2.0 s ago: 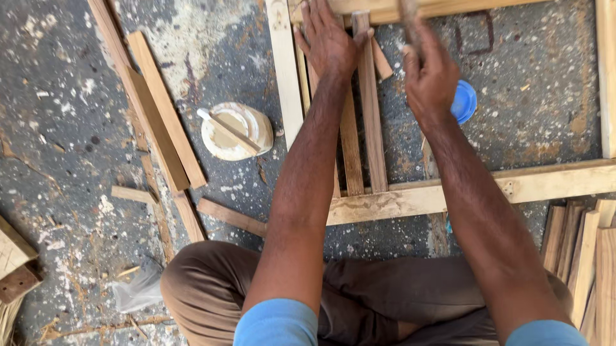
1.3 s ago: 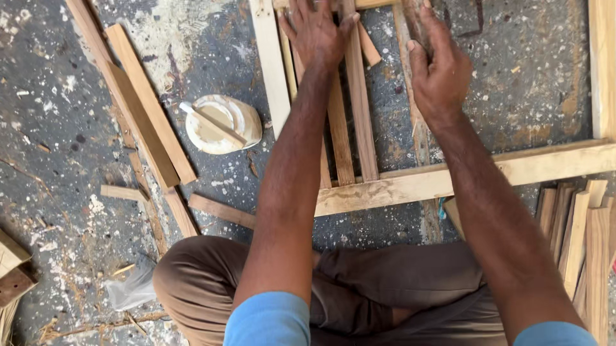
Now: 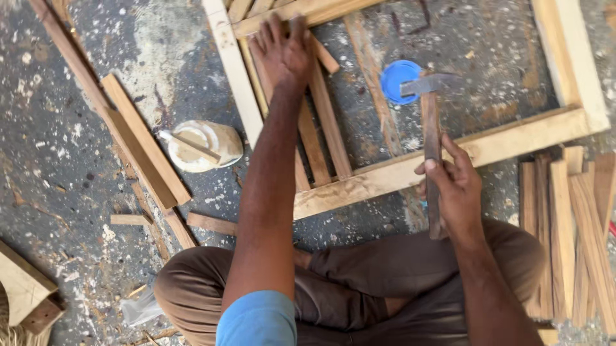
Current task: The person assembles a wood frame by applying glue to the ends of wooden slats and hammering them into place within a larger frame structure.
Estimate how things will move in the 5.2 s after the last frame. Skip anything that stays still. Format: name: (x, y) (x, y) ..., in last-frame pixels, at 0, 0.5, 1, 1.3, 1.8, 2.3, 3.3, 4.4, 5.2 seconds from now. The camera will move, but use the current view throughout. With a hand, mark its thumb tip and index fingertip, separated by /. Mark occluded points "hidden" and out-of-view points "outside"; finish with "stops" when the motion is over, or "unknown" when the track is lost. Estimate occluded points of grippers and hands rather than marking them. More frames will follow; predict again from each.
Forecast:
hammer with wooden handle: (431, 144) (375, 274) (359, 284) stops
short wooden spacer strip: (323, 54) (323, 54) (323, 54) (315, 44) (359, 73) (426, 151) (357, 210) (351, 197) (356, 208)
dark-grained wooden slat: (595, 248) (595, 248) (595, 248) (595, 248) (595, 248) (595, 248) (595, 248) (576, 229) (607, 205)
left hand: (308, 37)/(297, 20) (277, 180)/(257, 177) (279, 169)/(255, 171) (270, 171)/(247, 170) (268, 169)/(250, 166) (285, 175)/(267, 177) (350, 240)/(332, 217) (355, 215)/(363, 202) (369, 217)/(366, 204)
right hand: (429, 166)/(442, 138) (375, 296)/(364, 251) (355, 170)/(360, 162) (318, 57)/(329, 35) (368, 100)/(383, 94) (424, 184)/(429, 179) (374, 222)/(369, 202) (565, 262)/(585, 255) (597, 256)/(602, 250)

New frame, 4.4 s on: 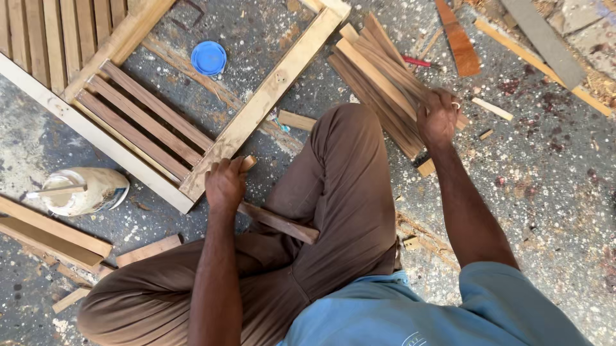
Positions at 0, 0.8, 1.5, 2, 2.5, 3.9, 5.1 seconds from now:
short wooden spacer strip: (241, 166) (245, 171) (212, 193) stops
dark-grained wooden slat: (409, 83) (398, 50) (214, 134) (215, 146) (169, 163) (190, 171) (170, 183)
white glue jar: (85, 190) (85, 190) (85, 190) (84, 211) (34, 234) stops
thin wooden glue stick: (56, 191) (56, 191) (56, 191) (72, 211) (7, 233) stops
left hand: (243, 175)/(241, 161) (247, 167)/(240, 160) (97, 205)/(43, 224) (129, 189)/(73, 238) (182, 189)/(194, 182) (161, 173)/(170, 172) unknown
right hand: (422, 110)/(426, 95) (419, 87)/(421, 81) (211, 141)/(204, 129) (220, 156)/(210, 139) (178, 165)/(170, 146) (172, 175)/(174, 174) (159, 195)/(146, 186)

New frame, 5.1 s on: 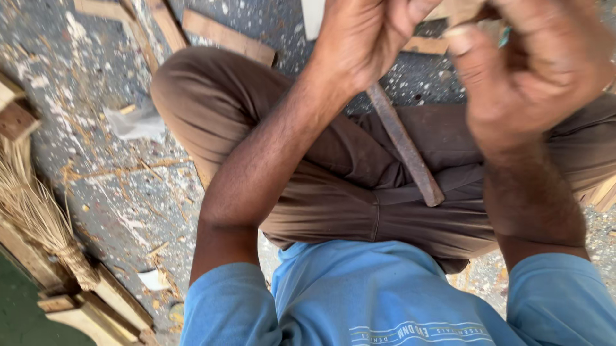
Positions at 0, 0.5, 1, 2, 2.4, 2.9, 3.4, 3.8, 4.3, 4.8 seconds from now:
dark-grained wooden slat: hidden hidden (514, 19) hidden hidden hidden outside outside outside outside
right hand: (461, 25)/outside (463, 29)/(474, 13) (490, 58)/(507, 27) (506, 143)/(515, 96) (514, 111)/(515, 65) (442, 15)/outside outside outside outside (449, 6)/outside

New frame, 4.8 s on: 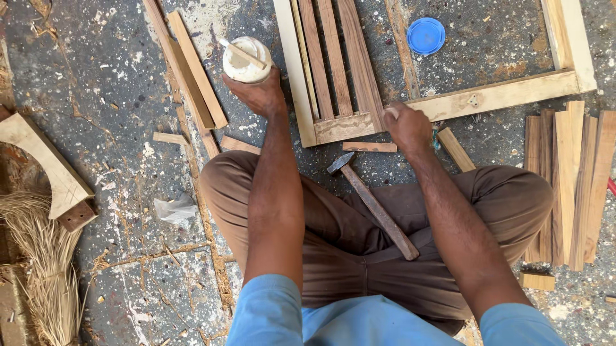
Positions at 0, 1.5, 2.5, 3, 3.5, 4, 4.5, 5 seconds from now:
dark-grained wooden slat: (363, 63) (404, 45) (404, 45) (404, 45) (404, 45) (433, 57) (495, 64) (380, 134)
white glue jar: (247, 62) (352, 74) (356, 76) (337, 64) (257, 82) stops
thin wooden glue stick: (243, 53) (386, 81) (396, 77) (385, 76) (436, 52) (457, 27) (495, 20) (425, 112)
left hand: (275, 64)/(221, 74) (360, 101)/(331, 61) (366, 106)/(343, 61) (351, 92)/(311, 51) (287, 85)/(237, 92) (383, 84)/(358, 86) (380, 61)/(374, 56) (338, 22)/(345, 27)
right hand: (387, 114)/(390, 103) (389, 90)/(389, 81) (404, 80)/(405, 71) (410, 80)/(409, 74) (459, 63)/(460, 58) (462, 54)/(467, 45) (467, 61)/(477, 35) (417, 120)/(432, 99)

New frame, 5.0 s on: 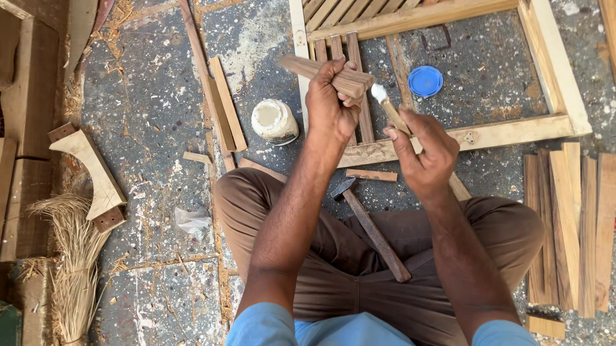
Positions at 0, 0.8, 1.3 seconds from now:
dark-grained wooden slat: (325, 73) (331, 86) (334, 90)
thin wooden glue stick: (393, 113) (395, 100) (391, 110)
right hand: (394, 128)/(403, 109) (411, 120)/(414, 105) (400, 129)/(400, 115)

